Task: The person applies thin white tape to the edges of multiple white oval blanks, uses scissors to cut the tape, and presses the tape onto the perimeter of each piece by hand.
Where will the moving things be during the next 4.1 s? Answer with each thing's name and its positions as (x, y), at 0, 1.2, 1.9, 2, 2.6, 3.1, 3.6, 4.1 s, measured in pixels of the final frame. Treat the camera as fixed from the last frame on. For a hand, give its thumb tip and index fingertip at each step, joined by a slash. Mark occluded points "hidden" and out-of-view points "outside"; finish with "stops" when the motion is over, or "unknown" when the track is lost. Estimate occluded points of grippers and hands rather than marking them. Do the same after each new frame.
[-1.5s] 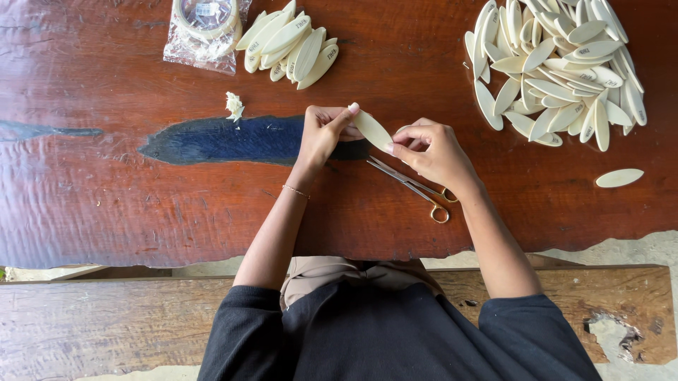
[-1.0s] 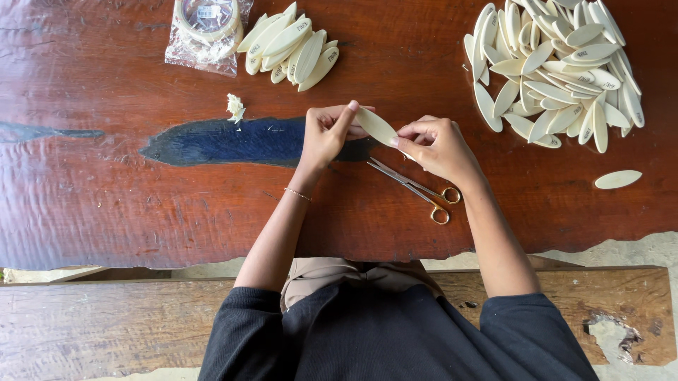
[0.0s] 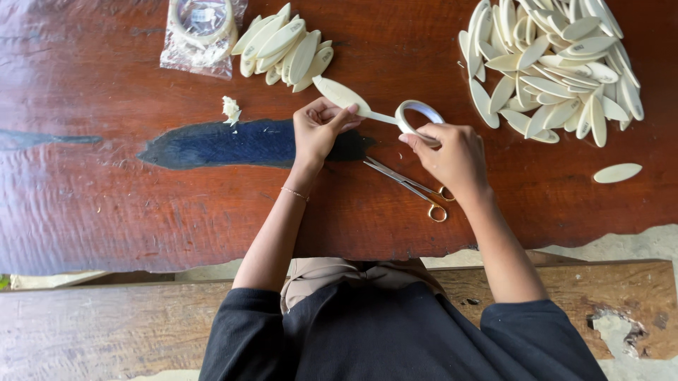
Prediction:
white oval blank: (342, 96) (343, 98) (337, 97) (336, 97) (335, 98) (330, 99) stops
gold-handled scissors: (410, 183) (404, 185) (397, 162) (396, 162) (395, 162) (393, 161) (393, 161) (384, 173)
left hand: (355, 104)/(349, 109) (363, 114)/(349, 101) (358, 105)/(344, 99) (356, 105)/(343, 97) (355, 106)/(342, 93) (354, 108)/(341, 92) (349, 109)/(335, 84) (349, 110)/(331, 83)
right hand: (406, 136)/(415, 144) (429, 221)/(424, 206) (406, 192)/(401, 195) (407, 191)/(402, 195) (403, 193)/(401, 197) (400, 190)/(400, 196) (403, 190)/(404, 197) (406, 207)/(411, 191)

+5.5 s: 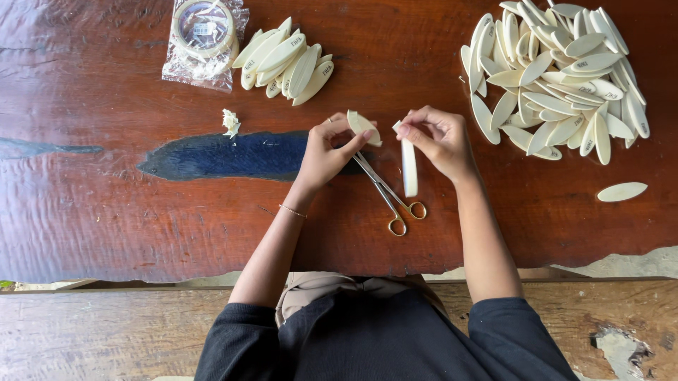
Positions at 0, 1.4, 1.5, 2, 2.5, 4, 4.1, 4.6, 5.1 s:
white oval blank: (363, 128) (375, 137) stops
roll of thin white tape: (409, 163) (393, 173) stops
left hand: (375, 131)/(370, 136) (379, 134)/(382, 141) (379, 135)/(382, 139) (375, 132)/(381, 137) (381, 133)/(382, 140) (379, 135)/(384, 139) (379, 135)/(384, 140) (381, 131)/(382, 144) (377, 136)/(388, 129)
right hand: (397, 129)/(399, 129) (384, 137)/(385, 137) stops

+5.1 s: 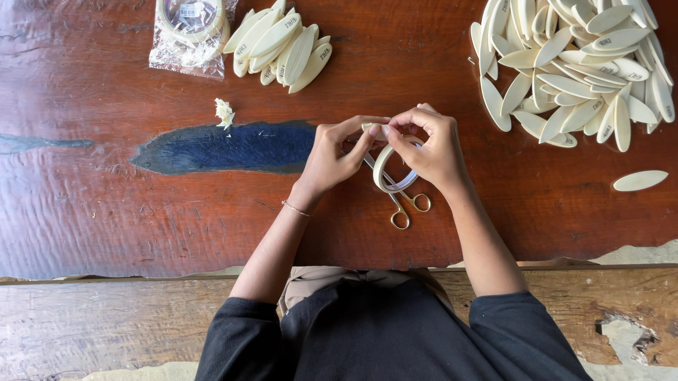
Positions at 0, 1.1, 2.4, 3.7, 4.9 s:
white oval blank: (376, 131) (371, 118) (367, 127) stops
roll of thin white tape: (397, 165) (380, 159) (451, 159) stops
left hand: (378, 127)/(389, 119) (358, 114)/(365, 110) (360, 115)/(365, 110) (366, 116)/(371, 109) (369, 118)/(363, 109)
right hand: (383, 130)/(388, 131) (382, 188)/(384, 184) (383, 135)/(387, 118) (378, 124)/(385, 133) (392, 128)/(400, 133)

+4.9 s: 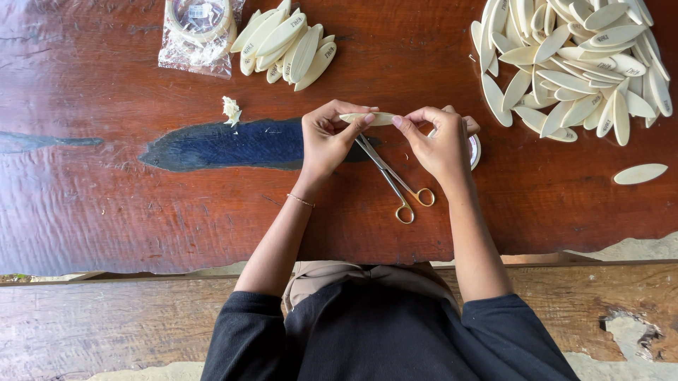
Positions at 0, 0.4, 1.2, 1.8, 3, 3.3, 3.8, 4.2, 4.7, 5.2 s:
white oval blank: (371, 119) (370, 119) (372, 127) (377, 132) (363, 128) (354, 136) (351, 135) (349, 136) (349, 135) (344, 113)
roll of thin white tape: (453, 148) (453, 147) (451, 145) (447, 148) (441, 142) stops
gold-handled scissors: (390, 176) (390, 176) (390, 176) (390, 176) (400, 179) (411, 200) (395, 192) (408, 173) (407, 172) (395, 179)
left hand: (374, 113)/(368, 104) (375, 114)/(368, 105) (375, 126)/(378, 124) (380, 129)/(382, 126) (366, 123)/(369, 118) (361, 129)/(365, 122) (357, 123)/(363, 120) (355, 124)/(361, 122) (354, 124)/(360, 123) (341, 113)/(352, 93)
right hand: (397, 122)/(404, 127) (394, 120)/(402, 127) (395, 131)/(397, 117) (398, 129)/(401, 123) (425, 225)/(426, 185) (424, 237)/(435, 224) (397, 227)/(388, 232) (416, 208)/(411, 215) (413, 205)/(420, 219) (412, 217)/(415, 197)

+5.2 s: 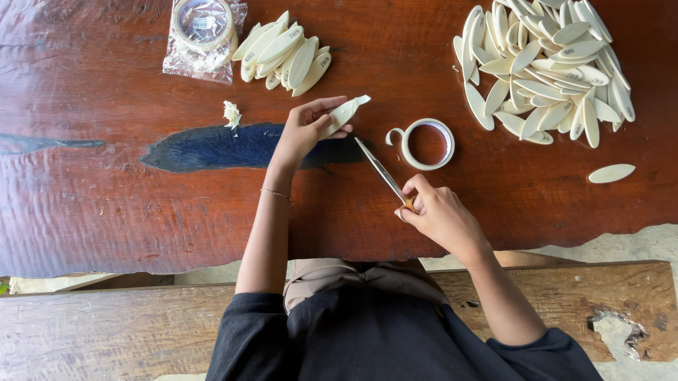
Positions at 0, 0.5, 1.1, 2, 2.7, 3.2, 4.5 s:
white oval blank: (339, 116) (361, 117) (375, 125) (384, 126) (379, 125) (380, 125) (387, 114)
left hand: (336, 116)/(346, 99) (363, 115)/(364, 94) (375, 123)/(377, 103) (382, 126)/(385, 107) (374, 123)/(379, 100) (376, 134)/(379, 103) (379, 132)/(379, 111)
right hand: (404, 214)/(406, 194) (368, 129)/(379, 98) (391, 101)/(373, 104) (393, 111)/(383, 99) (394, 105)/(383, 90) (393, 104)/(380, 92) (401, 98)/(387, 89)

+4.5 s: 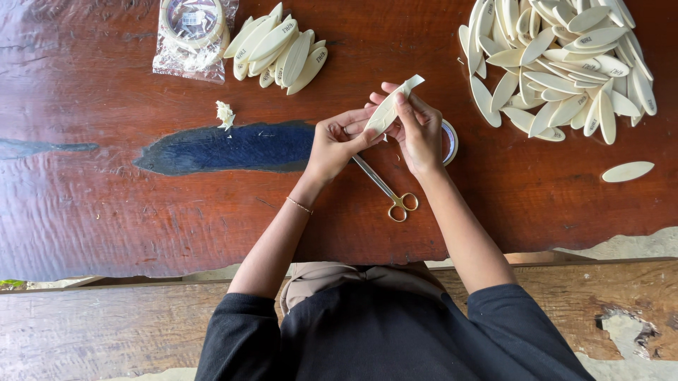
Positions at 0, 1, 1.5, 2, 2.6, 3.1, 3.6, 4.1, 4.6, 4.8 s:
white oval blank: (386, 112) (344, 97) (338, 92) (345, 96) (348, 99) (354, 119) (369, 135) (372, 136) (367, 133) (366, 136)
gold-handled scissors: (379, 182) (382, 184) (420, 164) (382, 170) (383, 171) (403, 165) (387, 162) (389, 163) (414, 148) (416, 154)
left hand: (377, 131)/(378, 109) (349, 103)/(346, 95) (340, 99)/(336, 91) (348, 103)/(345, 95) (351, 104)/(350, 99) (355, 112)/(368, 113) (372, 121)/(381, 140) stops
right hand: (400, 96)/(386, 85) (401, 222)/(406, 209) (412, 214)/(417, 196) (375, 221)/(377, 212) (378, 217)/(380, 219) (392, 206)/(393, 205) (375, 206)/(378, 197) (374, 204)/(378, 204) (398, 193)/(400, 198) (405, 198)/(401, 197)

